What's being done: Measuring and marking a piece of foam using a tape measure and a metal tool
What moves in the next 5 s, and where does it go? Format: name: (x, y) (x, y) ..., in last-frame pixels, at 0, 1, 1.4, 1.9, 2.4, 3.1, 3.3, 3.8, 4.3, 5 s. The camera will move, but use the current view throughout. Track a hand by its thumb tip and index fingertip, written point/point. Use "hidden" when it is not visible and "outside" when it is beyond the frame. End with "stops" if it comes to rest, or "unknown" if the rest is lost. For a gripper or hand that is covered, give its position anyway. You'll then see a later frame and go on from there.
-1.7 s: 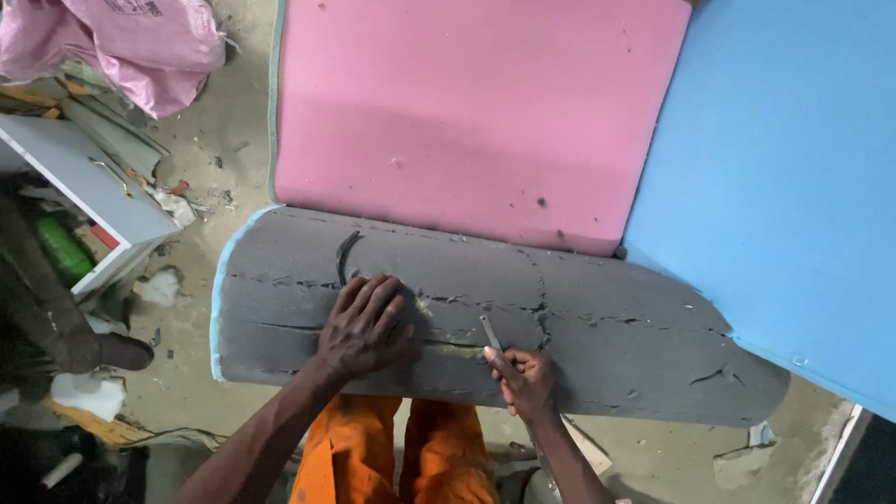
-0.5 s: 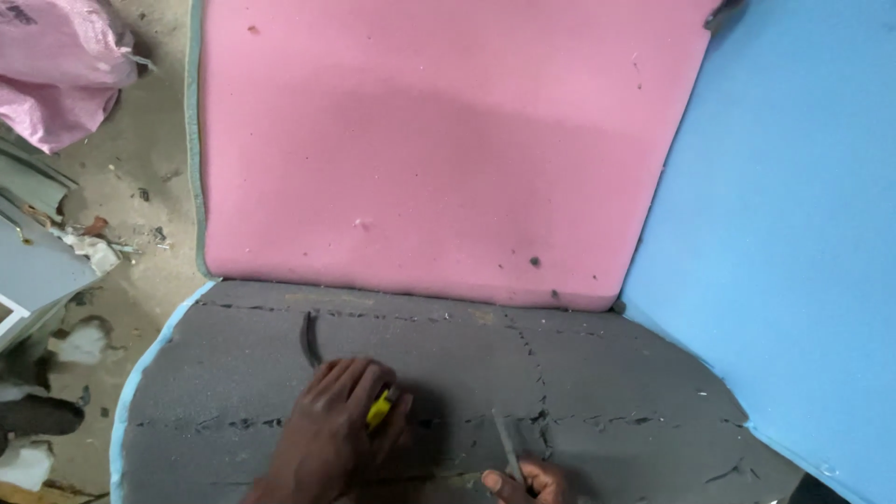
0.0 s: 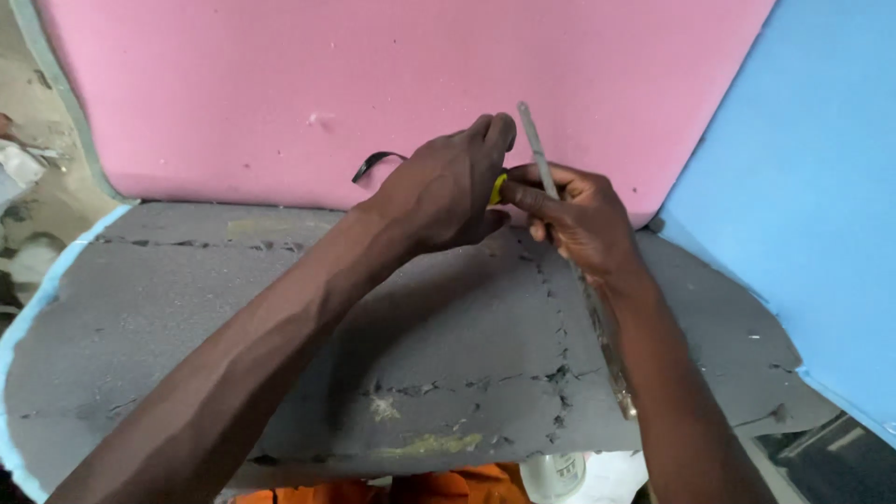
yellow tape measure: (497, 188) (412, 240) (411, 246) (411, 246) (408, 243) (413, 208) (419, 200) (410, 200) (401, 209) (406, 215)
long thin metal blade: (577, 266) (627, 318) (614, 316) (574, 313) (540, 344) (558, 331) (559, 340) (545, 336) (609, 377) (594, 357)
left hand: (501, 228)/(498, 149) (374, 222)/(361, 233) (369, 229)/(366, 230) (367, 212)/(367, 223) (377, 204)/(383, 216) (366, 173)/(376, 189) (363, 172)/(373, 186) (359, 166)/(369, 185) (350, 172)/(352, 192) (349, 213)/(351, 217)
right hand: (506, 189)/(508, 175) (541, 262)/(543, 255) (535, 258)/(542, 247) (504, 232)/(520, 275) (429, 273)/(419, 252) (427, 257)/(416, 251) (416, 267)/(414, 260) (419, 254)/(410, 248) (527, 272)/(522, 239) (607, 298)/(588, 327)

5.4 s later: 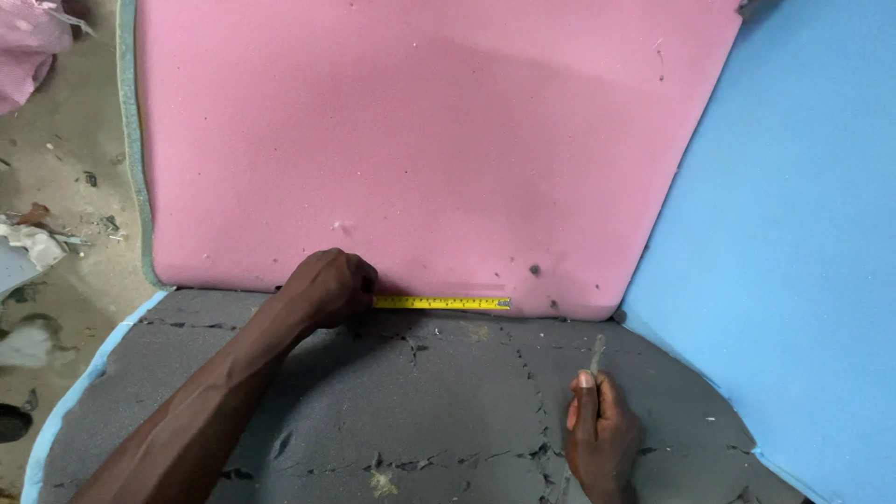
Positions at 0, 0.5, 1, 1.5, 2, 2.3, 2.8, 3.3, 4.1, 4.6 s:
yellow tape measure: (409, 302) (411, 302) (409, 304) (409, 302) (408, 304) (406, 303) (481, 304) (516, 330) (522, 338) (521, 336)
long thin metal blade: (580, 431) (578, 432) (575, 442) (569, 457) stops
left hand: (364, 293)/(360, 295) (363, 295)/(361, 296) (365, 291)/(360, 293) (364, 298)/(367, 298) (365, 298)/(366, 301) (365, 298)/(366, 298) (441, 289)/(436, 301) (476, 305)/(474, 305) (481, 323)/(479, 318) (482, 314)/(486, 313)

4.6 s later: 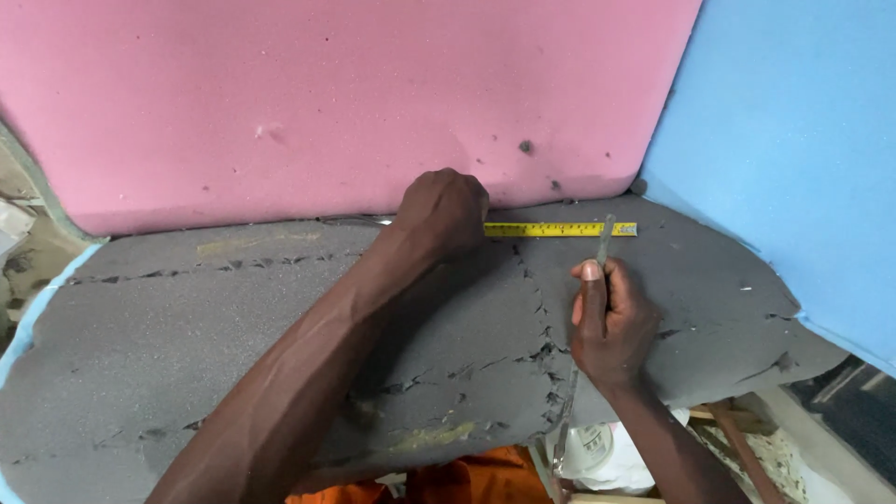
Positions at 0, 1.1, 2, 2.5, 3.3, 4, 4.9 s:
yellow tape measure: (524, 230) (507, 230) (508, 230) (510, 230) outside (505, 221) (511, 229)
long thin metal blade: (580, 350) (577, 348) (579, 348) (593, 313) (592, 269) (581, 342) (594, 334)
left hand: (475, 211)/(481, 209) (460, 202)/(462, 210) (457, 207)/(459, 208) (455, 229)/(460, 214) outside (455, 193)/(447, 199) (467, 201)/(463, 210)

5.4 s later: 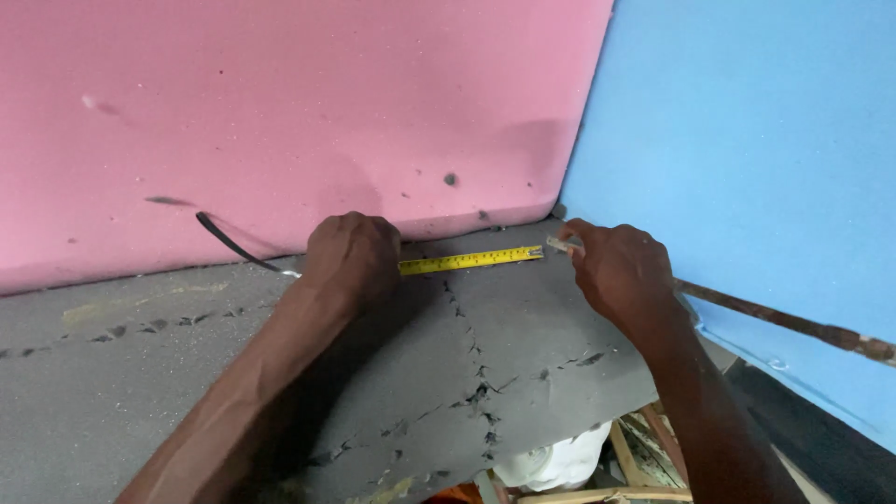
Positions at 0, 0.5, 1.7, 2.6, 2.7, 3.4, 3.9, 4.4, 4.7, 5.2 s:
yellow tape measure: (437, 263) (444, 265) (446, 263) (414, 246) (336, 244) (125, 325) (135, 314) (128, 306) (147, 304) (155, 300)
long thin metal blade: (714, 297) (739, 276) (752, 259) (713, 325) (683, 335) (580, 326) (372, 291) (334, 356) (334, 357) (305, 355)
left hand: (388, 241)/(389, 244) (390, 254)/(399, 251) (401, 244)/(397, 249) (336, 245)/(344, 248) (253, 250)/(267, 268) (27, 340)/(41, 347) (5, 313)/(46, 331) (48, 285)/(71, 271) (72, 293)/(93, 279) (87, 279)/(107, 263)
right hand: (576, 250)/(568, 236) (595, 268)/(570, 271) (582, 263)/(578, 267) (574, 237)/(560, 223) (551, 242)/(544, 223) (451, 248)/(450, 223) (321, 284)/(300, 235) (142, 328)/(134, 305) (142, 328)/(150, 304) (112, 338)/(135, 314)

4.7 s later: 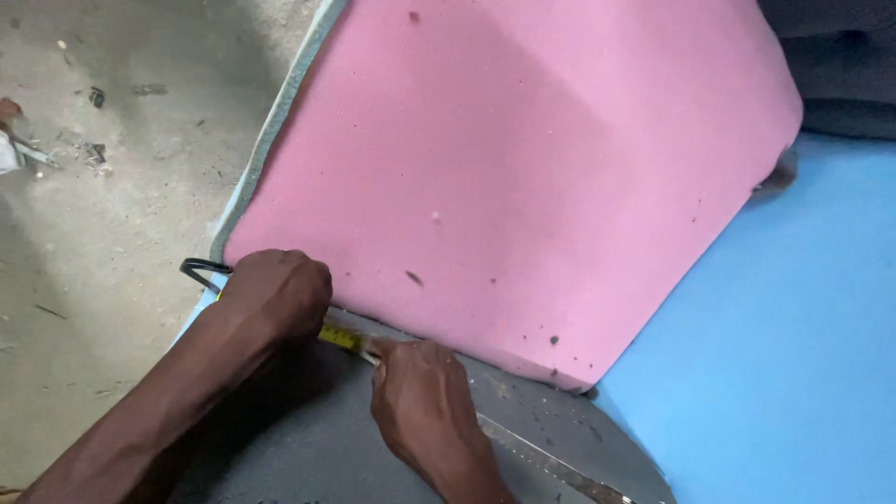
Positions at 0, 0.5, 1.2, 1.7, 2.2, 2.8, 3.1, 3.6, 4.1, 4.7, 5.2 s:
yellow tape measure: (336, 336) (341, 336) (345, 308) (332, 314) (404, 345) (456, 366) (453, 363) (452, 367) (449, 368) (466, 338) (468, 332)
long thin metal blade: (511, 441) (515, 432) (516, 455) (518, 470) outside (537, 500) (538, 498) (597, 494) (636, 496) (655, 480) (664, 486)
left hand: (301, 306)/(307, 300) (314, 301)/(319, 293) (282, 269)/(293, 284) (260, 286)/(280, 291) (356, 326)/(355, 338) (418, 337)/(418, 344) (418, 335)/(415, 337) (407, 337)/(407, 334) (426, 327)/(417, 327) (437, 295)/(423, 307) (423, 305)/(425, 305)
right hand: (382, 362)/(370, 343) (379, 362)/(370, 347) (506, 430)/(511, 441) (507, 441)/(499, 439) (507, 447)/(495, 443) (502, 455)/(495, 442) (507, 453)/(497, 438) (553, 406)/(547, 375) (538, 410)/(523, 391) (542, 407)/(526, 400) (545, 414)/(526, 410)

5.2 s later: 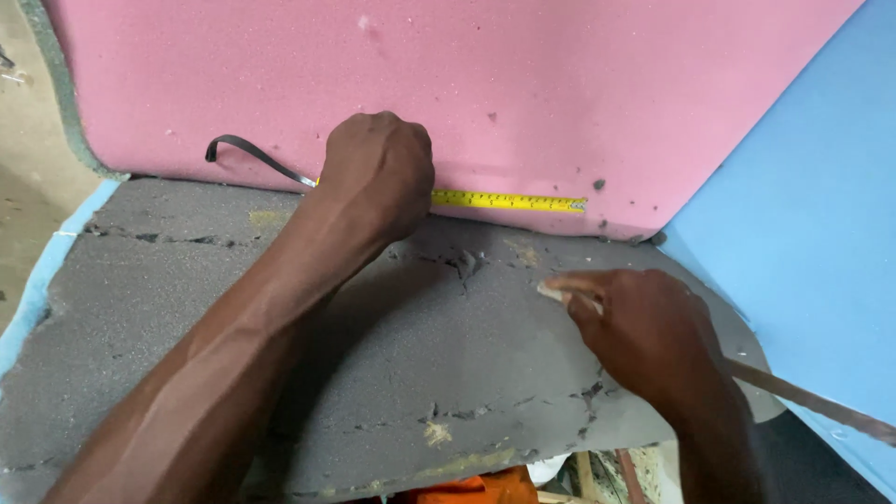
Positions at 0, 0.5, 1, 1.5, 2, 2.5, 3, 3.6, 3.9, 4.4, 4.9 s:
yellow tape measure: (470, 199) (472, 192) (464, 164) (461, 170) (442, 207) (448, 186) (390, 213) (401, 240) (406, 241) (399, 235) (421, 224)
long thin metal blade: (736, 370) (740, 369) (664, 209) (625, 142) (718, 346) (715, 327) (731, 409) (723, 404) (677, 386) (618, 361) (613, 367)
left hand: (404, 175)/(409, 175) (406, 160)/(408, 161) (382, 157)/(395, 144) (384, 158)/(394, 147) (386, 155)/(381, 164) (397, 150)/(384, 156) (306, 177)/(316, 200) (330, 215)/(335, 199) (342, 208)/(348, 195) (358, 182)/(363, 187) (361, 161)/(360, 169)
right hand: (569, 292)/(548, 286) (562, 286)/(547, 281) (554, 256)/(505, 243) (536, 226)/(491, 217) (597, 265)/(582, 243) (550, 272)/(536, 274) (608, 277)/(596, 241) (602, 265)/(599, 220) (535, 279)/(514, 233) (451, 274)/(433, 245) (430, 280)/(415, 270)

